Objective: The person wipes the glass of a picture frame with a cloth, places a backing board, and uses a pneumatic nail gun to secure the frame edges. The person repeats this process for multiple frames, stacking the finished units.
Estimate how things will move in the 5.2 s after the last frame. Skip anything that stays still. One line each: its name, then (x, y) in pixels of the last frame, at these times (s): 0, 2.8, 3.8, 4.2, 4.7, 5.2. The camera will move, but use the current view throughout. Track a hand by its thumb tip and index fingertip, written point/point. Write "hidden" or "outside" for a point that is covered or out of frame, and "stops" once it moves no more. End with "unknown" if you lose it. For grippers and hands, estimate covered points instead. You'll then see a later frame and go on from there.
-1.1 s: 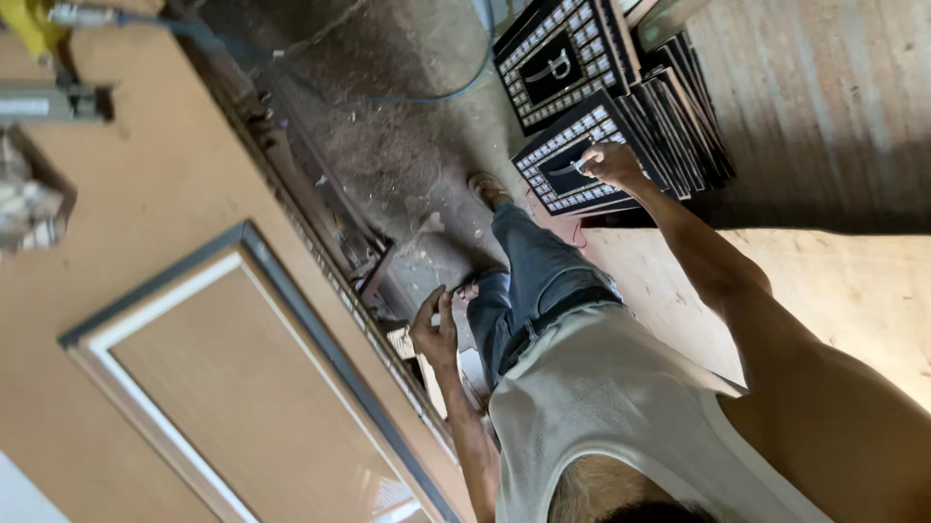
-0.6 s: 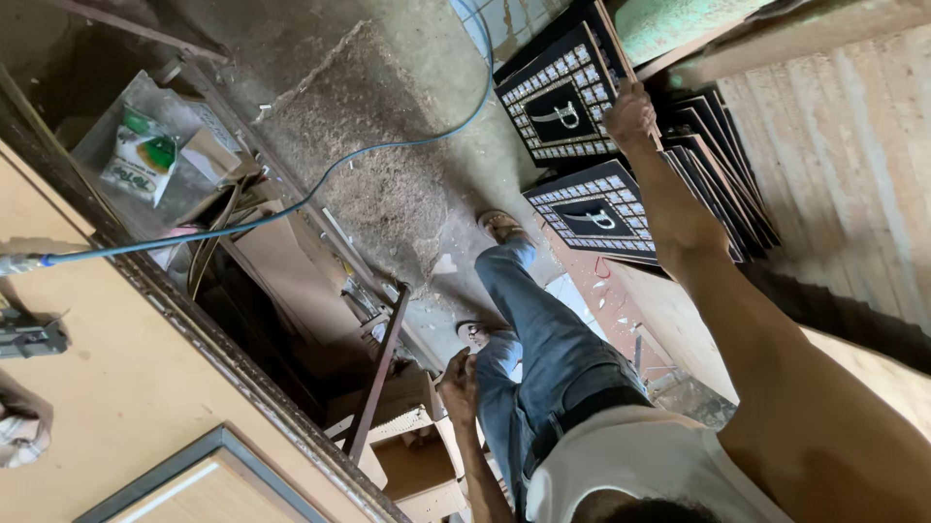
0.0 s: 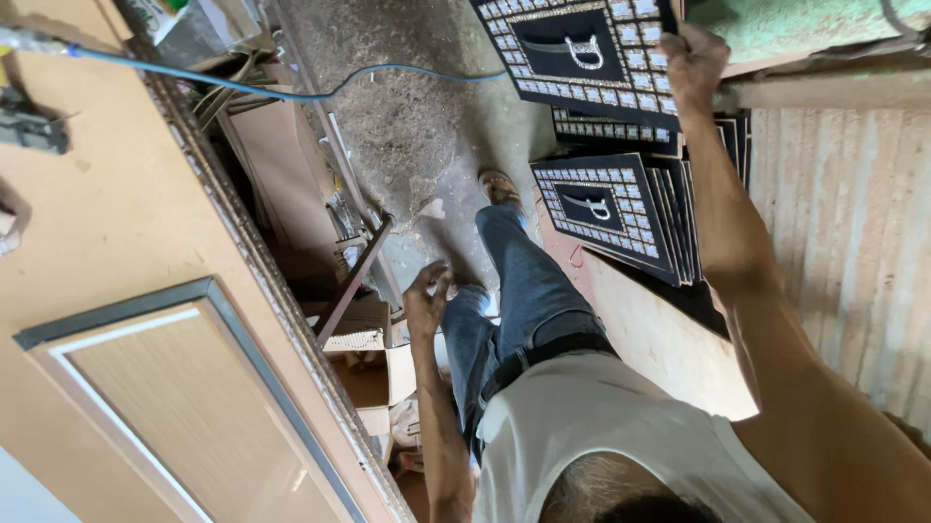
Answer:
black sword artwork panel with brown backing: (575, 46) (293, 382) (232, 411) (234, 401) stops
left hand: (448, 270)/(441, 259) (343, 505)/(336, 521) (317, 512)/(315, 522) (397, 460)/(371, 500) (395, 465)/(373, 494) (405, 463)/(386, 493)

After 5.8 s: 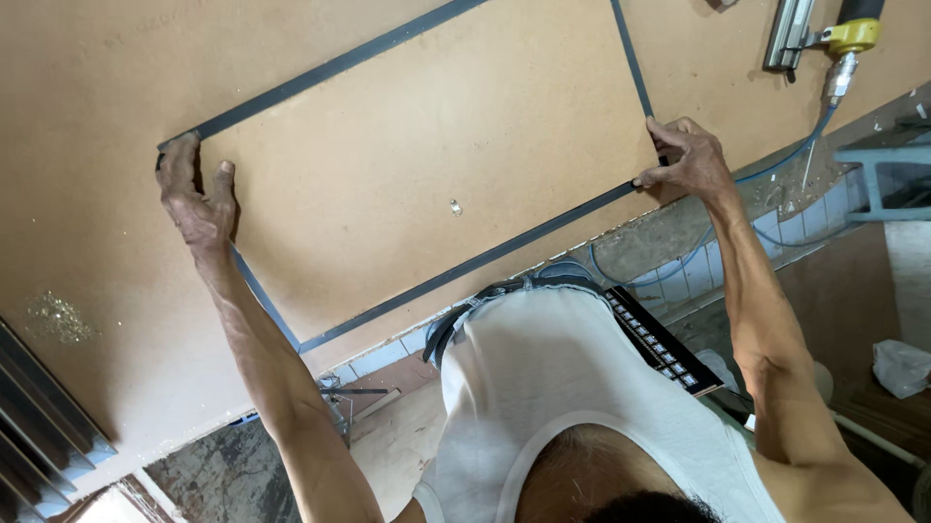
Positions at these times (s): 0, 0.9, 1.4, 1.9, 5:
black sword artwork panel with brown backing: (429, 157) (420, 157) (419, 162) (407, 166) (421, 186)
yellow pneumatic nail gun: (836, 26) (836, 26) (836, 26) (836, 26) (719, 119)
left hand: (230, 171)/(200, 145) (334, 307)/(256, 293) (342, 321)/(277, 314) (434, 254)/(371, 225) unknown

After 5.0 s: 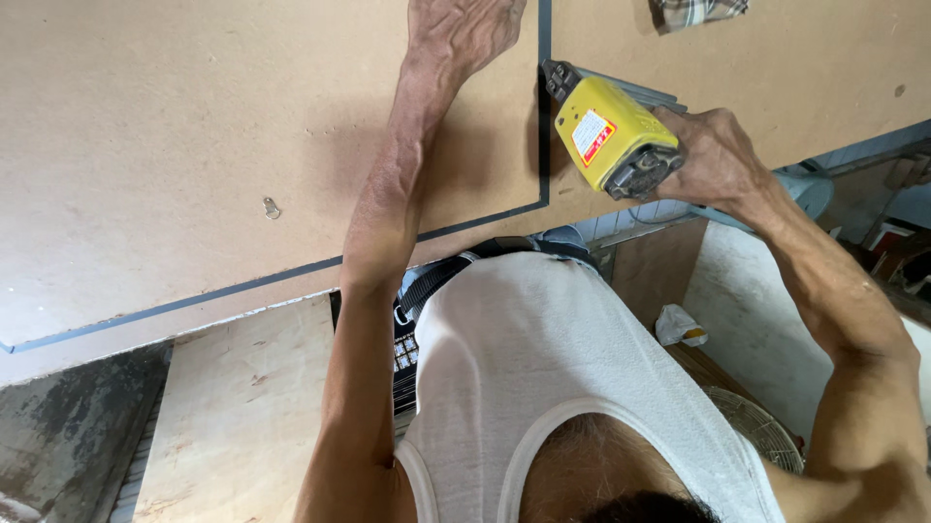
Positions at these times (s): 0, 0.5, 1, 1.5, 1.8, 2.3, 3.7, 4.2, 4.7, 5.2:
yellow pneumatic nail gun: (618, 134) (623, 103) (625, 104) (678, 82) (621, 51) (640, 16) outside (352, 15) outside outside
right hand: (643, 180)/(647, 121) (650, 131)/(650, 72) (655, 133)/(654, 76) (642, 150)/(647, 106) (598, 77)/(597, 32) (610, 47)/(613, 2) (404, 63)/outside (325, 110)/(307, 40) (59, 87)/(26, 9) (40, 90)/(12, 12)

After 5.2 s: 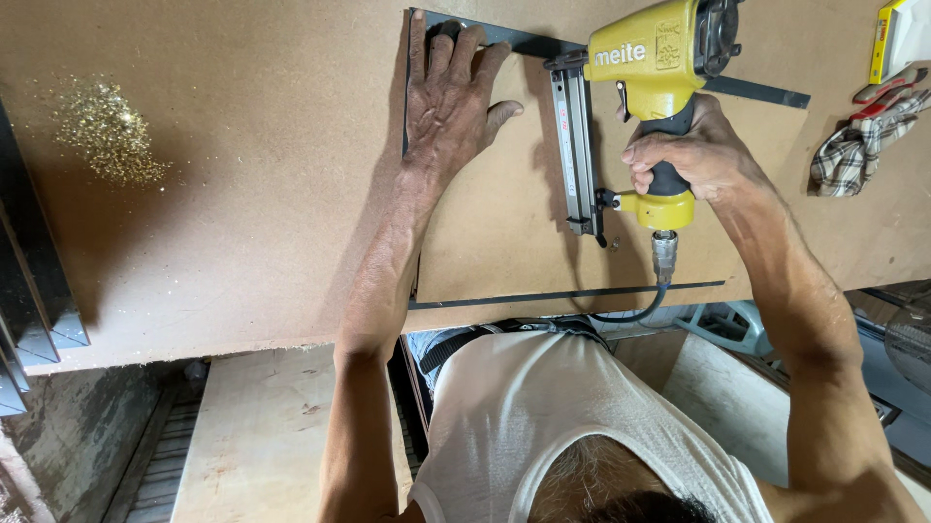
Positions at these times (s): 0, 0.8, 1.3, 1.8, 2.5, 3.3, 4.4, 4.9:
yellow pneumatic nail gun: (652, 102) (547, 112) (549, 132) (525, 204) (512, 218) (569, 312) (619, 367) (656, 347)
left hand: (517, 112)/(503, 47) (467, 152)/(429, 116) (466, 173)/(427, 135) (448, 231)/(418, 202) (447, 229)/(422, 216) (447, 278)/(460, 260) (544, 288)/(581, 239) (551, 291)/(591, 238)
right hand: (628, 157)/(624, 117) (551, 170)/(530, 131) (551, 192)/(538, 149) (535, 251)/(514, 212) (526, 262)/(510, 220) (570, 344)/(558, 310) (610, 393)/(609, 372) (627, 372)/(630, 354)

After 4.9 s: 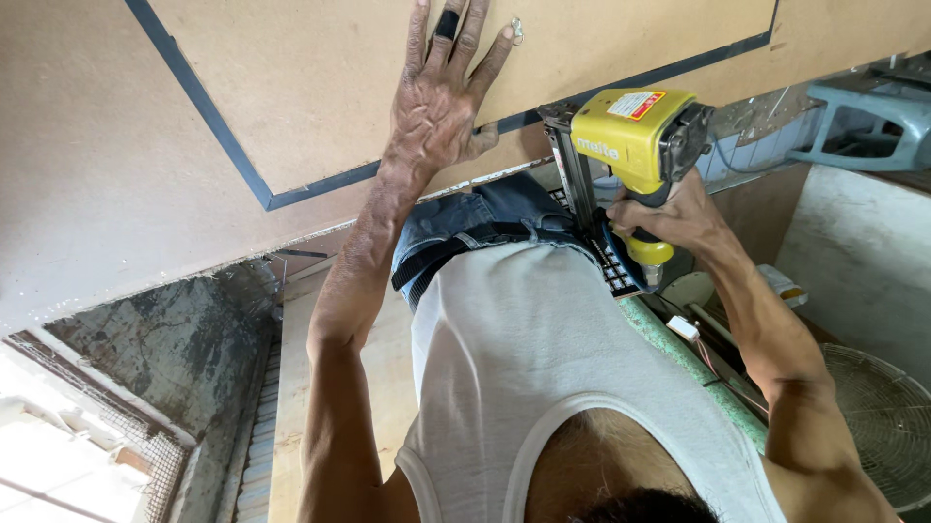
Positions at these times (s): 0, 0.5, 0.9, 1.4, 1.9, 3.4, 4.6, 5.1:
black sword artwork panel with brown backing: (393, 51) (393, 51) (393, 51) (393, 51) (393, 51) outside (881, 110) outside
gold picture frame with black back and white liner: (393, 51) (393, 51) (393, 51) (393, 51) (393, 51) outside (872, 102) outside
yellow pneumatic nail gun: (633, 167) (635, 156) (767, 124) (812, 93) (814, 88) outside stops
left hand: (491, 135)/(506, 34) (494, 138)/(509, 37) (547, 121)/(560, 18) (627, 68)/(667, 15) (629, 67)/(672, 14) outside (776, 50)/(737, 50) outside
right hand: (615, 215)/(616, 190) (620, 211)/(619, 175) (737, 178)/(736, 138) (778, 146)/(775, 110) (781, 142)/(779, 112) outside (736, 279)/(740, 289) (894, 260)/(899, 253)

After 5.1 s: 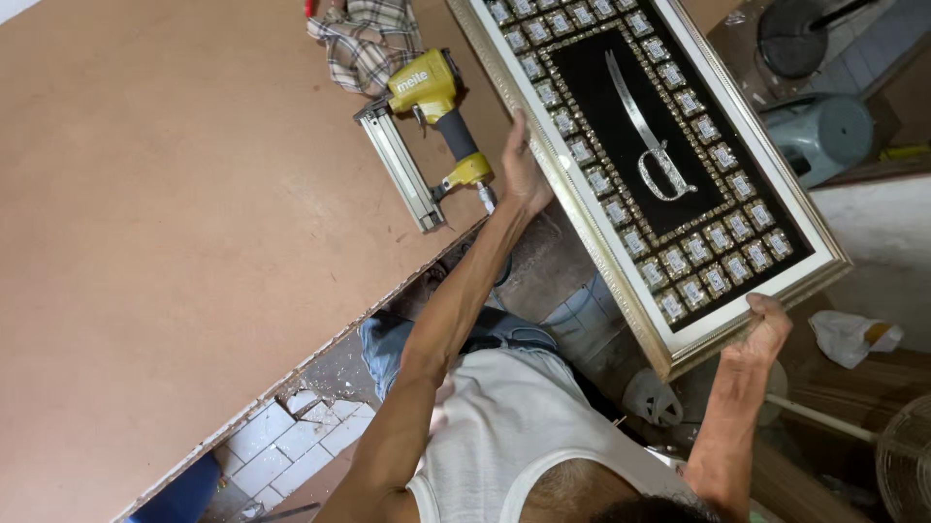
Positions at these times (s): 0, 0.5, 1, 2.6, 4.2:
black sword artwork panel with brown backing: (640, 131) (584, 26) outside hidden hidden
gold picture frame with black back and white liner: (640, 138) (591, 42) outside hidden hidden
plaid cloth: (364, 44) (364, 44) (364, 44) hidden (264, 199)
left hand: (512, 116)/(548, 114) (488, 247)/(505, 248) (270, 320)/(291, 312) outside outside
right hand: (756, 295)/(757, 286) (654, 83)/(660, 77) (486, 49)/(502, 19) outside (256, 212)/(247, 194)

